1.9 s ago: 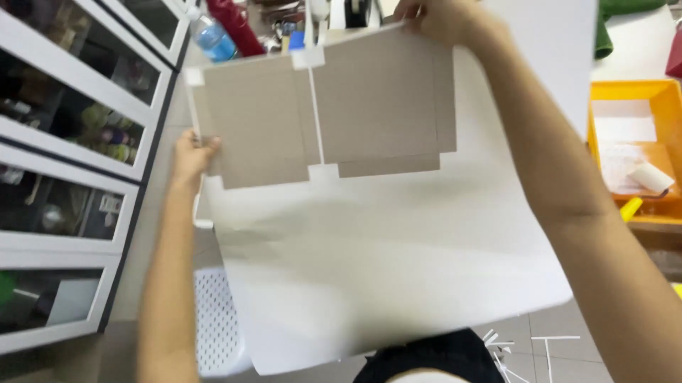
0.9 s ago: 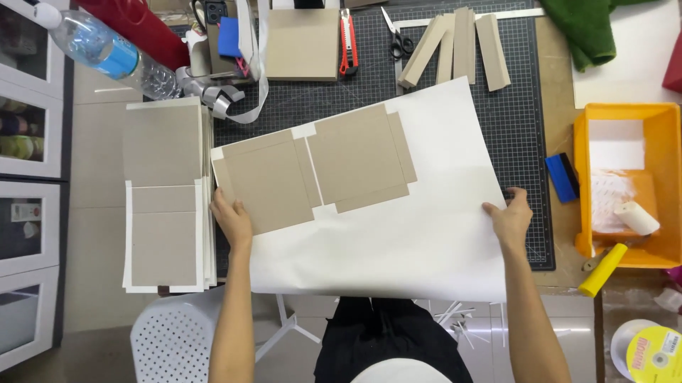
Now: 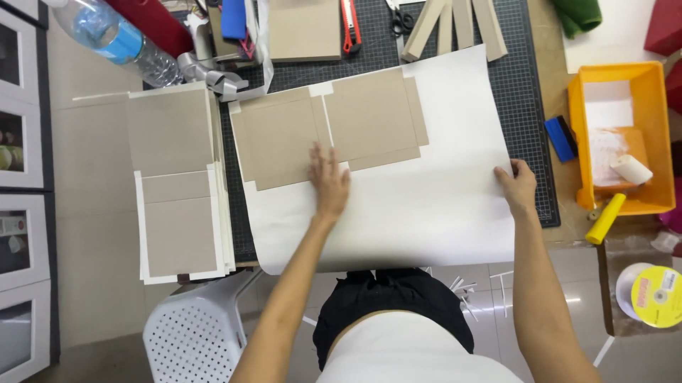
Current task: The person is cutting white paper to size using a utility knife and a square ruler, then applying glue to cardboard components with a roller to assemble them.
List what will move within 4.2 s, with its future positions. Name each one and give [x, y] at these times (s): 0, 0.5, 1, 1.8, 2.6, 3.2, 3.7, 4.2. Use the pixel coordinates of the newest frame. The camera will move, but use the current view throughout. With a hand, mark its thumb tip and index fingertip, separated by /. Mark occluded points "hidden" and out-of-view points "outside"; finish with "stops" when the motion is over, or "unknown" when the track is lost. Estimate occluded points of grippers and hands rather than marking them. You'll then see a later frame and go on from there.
red utility knife: [350, 23] [350, 23] [350, 23] [350, 23] [451, 129] [458, 164] [452, 157] [423, 109]
black-handled scissors: [397, 14] [397, 14] [397, 14] outside hidden hidden hidden hidden
left hand: [342, 170]/[330, 146] [414, 142]/[406, 120] [413, 128]/[406, 106] [413, 135]/[406, 110] [413, 142]/[408, 119] [414, 150]/[410, 127] [413, 149]/[409, 122] [402, 152]/[407, 106]
right hand: [495, 167]/[507, 161] [507, 74]/[516, 67] outside [388, 22]/[380, 9] [443, 139]/[449, 112] [464, 171]/[457, 156] [458, 150]/[448, 151] [421, 122]/[424, 101]

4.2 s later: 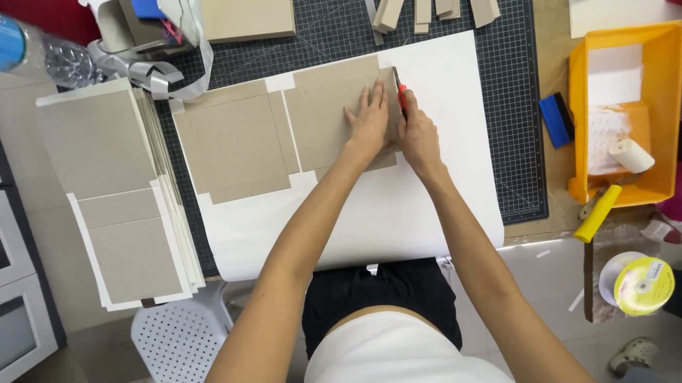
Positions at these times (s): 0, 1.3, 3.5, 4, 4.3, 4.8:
large white paper sheet with two cardboard panels: [341, 172] [341, 172] [341, 172] [341, 172] [341, 172] [347, 186]
red utility knife: [403, 98] [411, 153] [405, 51] [439, 101] [461, 132] [499, 186]
left hand: [382, 144]/[385, 90] [395, 146]/[383, 83] [408, 168]/[410, 137] [409, 167]/[412, 137] [409, 169]/[412, 138] [385, 151]/[380, 122]
right hand: [401, 117]/[404, 91] [418, 172]/[410, 145] outside/[391, 6] unknown

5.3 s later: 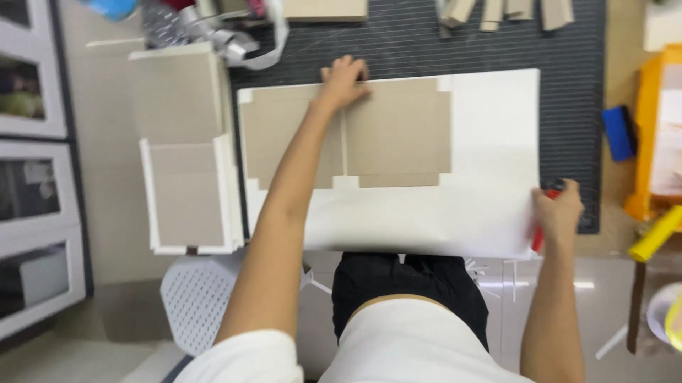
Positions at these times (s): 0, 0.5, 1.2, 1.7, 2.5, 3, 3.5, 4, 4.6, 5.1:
large white paper sheet with two cardboard panels: [389, 186] [398, 195] [403, 139] [370, 162] [362, 155] stops
red utility knife: [542, 223] [573, 205] [681, 29] [497, 12] [601, 10] stops
metal L-shaped square ruler: [443, 8] [443, 8] [443, 8] [443, 8] outside outside [454, 62] [447, 109] [422, 121] [421, 121]
left hand: [368, 92]/[360, 76] [320, 113]/[311, 112] [168, 134]/[157, 124] [237, 91]/[227, 87] [414, 139]/[391, 116] [414, 140]/[392, 118] [418, 141]/[395, 119] [409, 145]/[399, 129] [416, 123]/[401, 103] [415, 123]/[401, 100]
right hand: [538, 190]/[557, 183] [564, 177]/[577, 164] outside [495, 30]/[493, 2] outside outside [458, 152]/[473, 127] [490, 170]/[482, 151] [462, 179]/[454, 160] [460, 181]/[452, 162]

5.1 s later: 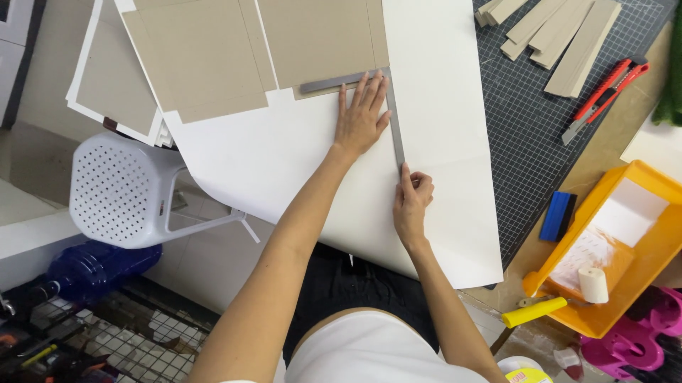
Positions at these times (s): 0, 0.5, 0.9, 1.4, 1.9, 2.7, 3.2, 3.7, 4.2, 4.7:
left hand: [390, 111]/[388, 80] [390, 110]/[387, 77] [390, 110]/[387, 77] [388, 110]/[386, 78] [389, 110]/[384, 76] [389, 109]/[384, 76] [391, 115]/[386, 82] [391, 110]/[385, 79] [393, 132]/[384, 78] [389, 128]/[377, 73]
right hand: [402, 188]/[403, 165] [405, 187]/[403, 163] [406, 187]/[403, 163] [403, 190]/[403, 166] [401, 189]/[404, 167] [403, 188]/[404, 165] [412, 185]/[409, 169] [449, 206]/[447, 192] [473, 217]/[471, 206] [597, 92]/[597, 66]

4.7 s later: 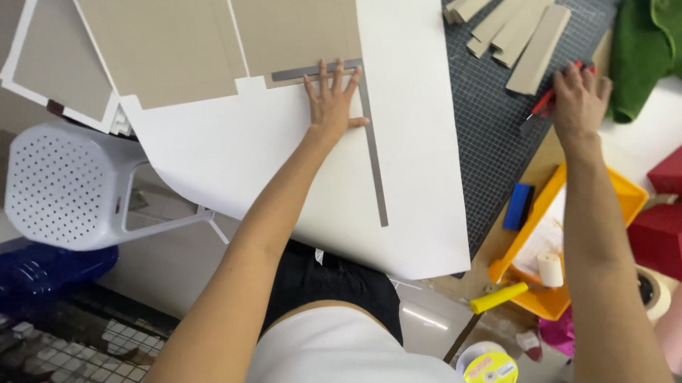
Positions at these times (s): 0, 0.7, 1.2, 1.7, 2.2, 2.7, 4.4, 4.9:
large white paper sheet with two cardboard panels: [290, 98] [290, 98] [290, 98] [290, 98] [290, 98] [290, 98] [307, 118] [297, 108]
red utility knife: [550, 98] [376, 95] [374, 97] [374, 116] [382, 154] [390, 197] [501, 181] [501, 181]
metal L-shaped square ruler: [367, 104] [369, 107] [369, 107] [367, 107] [368, 108] [371, 113] [380, 196] [493, 318]
left hand: [368, 122]/[356, 66] [373, 124]/[358, 69] [370, 126]/[358, 69] [373, 127]/[357, 70] [372, 127]/[357, 69] [372, 126]/[358, 71] [277, 65]/[286, 48] unknown
right hand: [555, 92]/[555, 68] [376, 116]/[378, 84] [378, 116]/[370, 85] [380, 139]/[369, 111] [385, 178]/[378, 149] [393, 223]/[388, 194] [396, 273]/[404, 282] [405, 355]/[407, 356]

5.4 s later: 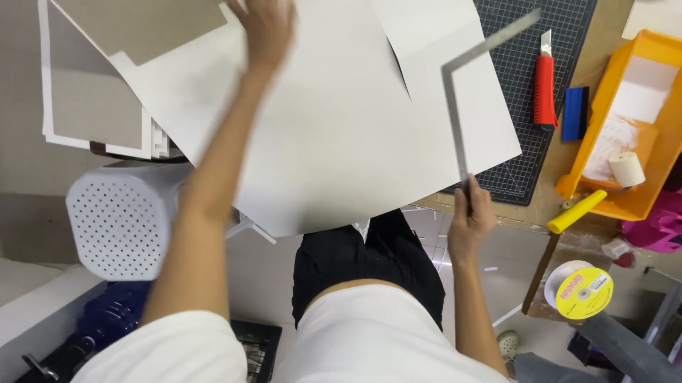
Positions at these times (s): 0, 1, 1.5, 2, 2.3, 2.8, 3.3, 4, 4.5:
large white paper sheet with two cardboard panels: [298, 64] [316, 103] stops
red utility knife: [545, 83] [545, 83] [543, 80] [434, 139] stops
metal L-shaped square ruler: [452, 106] [411, 121] stops
left hand: [299, 16]/outside [418, 148]/[405, 109] [418, 151]/[405, 105] [416, 152]/[403, 106] [421, 154]/[405, 106] [425, 153]/[403, 106] [424, 155]/[403, 106] [435, 156]/[402, 105] [434, 157]/[400, 104]
right hand: [464, 192]/[471, 175] [438, 176]/[435, 158] [530, 99]/[547, 82] [440, 161]/[433, 139] [427, 161]/[429, 140] [435, 158]/[430, 136] [442, 157]/[429, 140] stops

